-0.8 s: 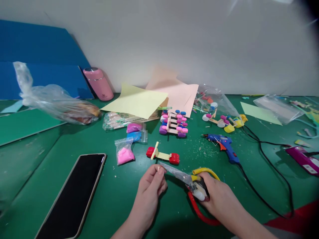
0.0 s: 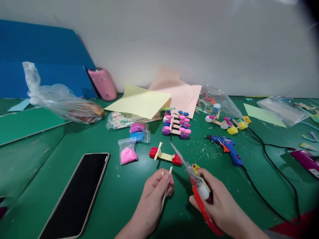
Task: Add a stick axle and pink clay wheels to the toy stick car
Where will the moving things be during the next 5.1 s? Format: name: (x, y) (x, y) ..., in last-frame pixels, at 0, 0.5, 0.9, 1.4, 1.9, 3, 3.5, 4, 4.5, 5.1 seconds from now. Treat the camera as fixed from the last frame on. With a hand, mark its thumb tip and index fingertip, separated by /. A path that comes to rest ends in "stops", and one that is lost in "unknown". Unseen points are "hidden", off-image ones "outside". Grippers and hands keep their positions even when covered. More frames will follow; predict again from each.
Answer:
scissors with red and yellow handles: (198, 185) (208, 201) (208, 203) (208, 203) (207, 205) (219, 172) stops
thin wooden stick: (166, 187) (171, 175) (172, 177) (174, 179) (176, 182) (177, 195) (175, 197) (176, 202) (170, 183) (173, 188)
short wooden stick piece: hidden (166, 177) (169, 182) (170, 184) (171, 184) (172, 177) (172, 177) (175, 174) (177, 170) (176, 170)
left hand: (170, 174)/(174, 187) (172, 178)/(179, 182) (173, 181)/(181, 190) (175, 184)/(181, 194) (176, 184)/(183, 192) (179, 177)/(187, 185) (179, 178)/(184, 195) (185, 185)/(189, 198) (177, 175)/(177, 185) (178, 175)/(181, 187)
right hand: (188, 198)/(191, 186) (207, 217)/(200, 192) (208, 221)/(202, 199) (206, 225)/(201, 197) (199, 213)/(203, 205) (180, 172)/(180, 180) (174, 177)/(177, 187) (178, 180)/(180, 189) (176, 172)/(174, 171) (176, 171)/(172, 184)

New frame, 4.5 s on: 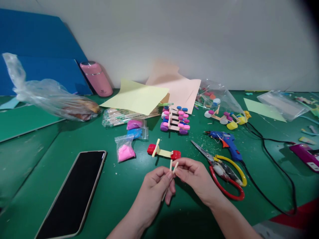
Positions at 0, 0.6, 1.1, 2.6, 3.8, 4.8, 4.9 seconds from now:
thin wooden stick: (167, 181) (171, 186) (172, 188) stops
left hand: (176, 172)/(176, 182) (176, 172)/(179, 184) (175, 173)/(180, 185) (176, 174)/(180, 188) (176, 174)/(180, 186) stops
right hand: (174, 170)/(172, 168) (174, 169)/(170, 182) (173, 170)/(174, 186) (173, 172)/(170, 181) (174, 171)/(171, 176) stops

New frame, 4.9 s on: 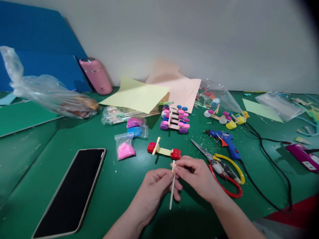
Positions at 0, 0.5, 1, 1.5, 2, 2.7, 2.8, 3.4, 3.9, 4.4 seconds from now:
thin wooden stick: (172, 185) (173, 186) (171, 182) (171, 182) (170, 182) (172, 179) (172, 179) (171, 179) (175, 176) (168, 169)
short wooden stick piece: (174, 166) (174, 167) (173, 165) (173, 165) (172, 163) (175, 162) (175, 163) (174, 164) (181, 157) hidden
left hand: (176, 171)/(180, 182) (177, 172)/(180, 183) (176, 172)/(179, 184) (175, 171)/(179, 184) (174, 171)/(178, 181) (175, 171)/(181, 176) (175, 170)/(181, 177) (175, 171)/(181, 177) (177, 174)/(181, 180) (170, 166)/(175, 171)
right hand: (175, 167)/(171, 172) (174, 169)/(170, 173) (173, 166)/(173, 174) (171, 164)/(175, 174) (171, 166)/(172, 172) (174, 160)/(176, 169) (174, 160)/(176, 169) (174, 161)/(175, 170) (182, 155)/(183, 161) (175, 170)/(176, 176)

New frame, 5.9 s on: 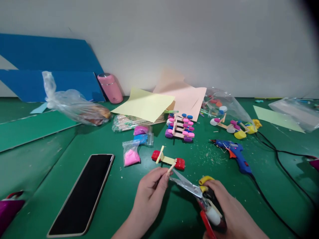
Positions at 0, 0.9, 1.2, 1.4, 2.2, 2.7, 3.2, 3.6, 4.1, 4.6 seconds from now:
scissors with red and yellow handles: (206, 202) (198, 196) (198, 197) (199, 199) (201, 206) (202, 200) (200, 193) (204, 204) (204, 208) (205, 209)
thin wooden stick: (168, 171) (168, 173) (168, 173) (170, 174) (173, 178) (173, 174) (170, 172) (172, 176) (175, 182) (176, 182)
left hand: (169, 177)/(175, 177) (168, 177)/(173, 185) (168, 177)/(174, 181) (169, 178)/(174, 187) (173, 182)/(177, 194) (174, 176)/(171, 190) (172, 173)/(173, 184) (172, 178)/(175, 187) (173, 183)/(172, 191) (173, 183)/(174, 190)
right hand: (214, 225)/(202, 185) (196, 213)/(194, 182) (195, 211)/(194, 186) (196, 221)/(195, 190) (203, 215)/(200, 203) (207, 213)/(203, 205) (205, 205)/(199, 198) (204, 214)/(201, 204) (203, 220)/(198, 199) (204, 218)/(200, 200)

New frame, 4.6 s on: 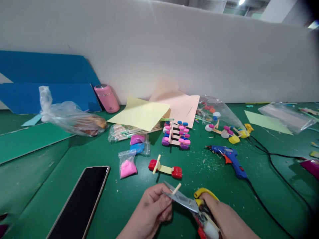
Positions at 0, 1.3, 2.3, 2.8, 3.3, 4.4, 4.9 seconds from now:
scissors with red and yellow handles: (204, 220) (205, 220) (204, 216) (205, 216) (204, 216) (205, 218) (214, 182)
right hand: (204, 230)/(199, 210) (205, 232)/(200, 212) (207, 227)/(200, 209) (205, 227)/(198, 204) (204, 225)/(198, 206) (204, 224)/(199, 211) (221, 194)/(223, 175)

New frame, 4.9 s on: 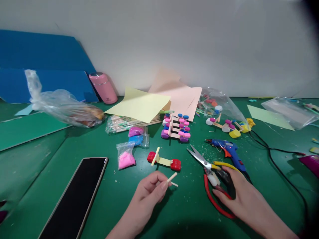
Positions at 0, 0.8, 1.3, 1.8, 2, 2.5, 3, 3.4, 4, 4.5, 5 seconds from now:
scissors with red and yellow handles: (212, 175) (210, 175) (210, 175) (210, 175) (210, 175) (210, 175) (210, 175) (210, 175) (211, 175) (212, 173) (213, 192)
thin wooden stick: (167, 181) hidden hidden (179, 214) (179, 215) (166, 182) (164, 175) (174, 175) (165, 169) (169, 178) (163, 174)
short wooden stick piece: hidden hidden hidden hidden hidden (184, 181) (179, 181) (180, 180) (171, 169) (175, 181) (170, 177)
right hand: (218, 186)/(222, 169) outside (193, 225)/outside (182, 206)/outside (184, 202)/(190, 235) (183, 179)/(178, 190) (178, 180)/(171, 180) (181, 181)/(174, 175) (220, 179)/(217, 166) (223, 187)/(220, 170) (221, 209)/(211, 183)

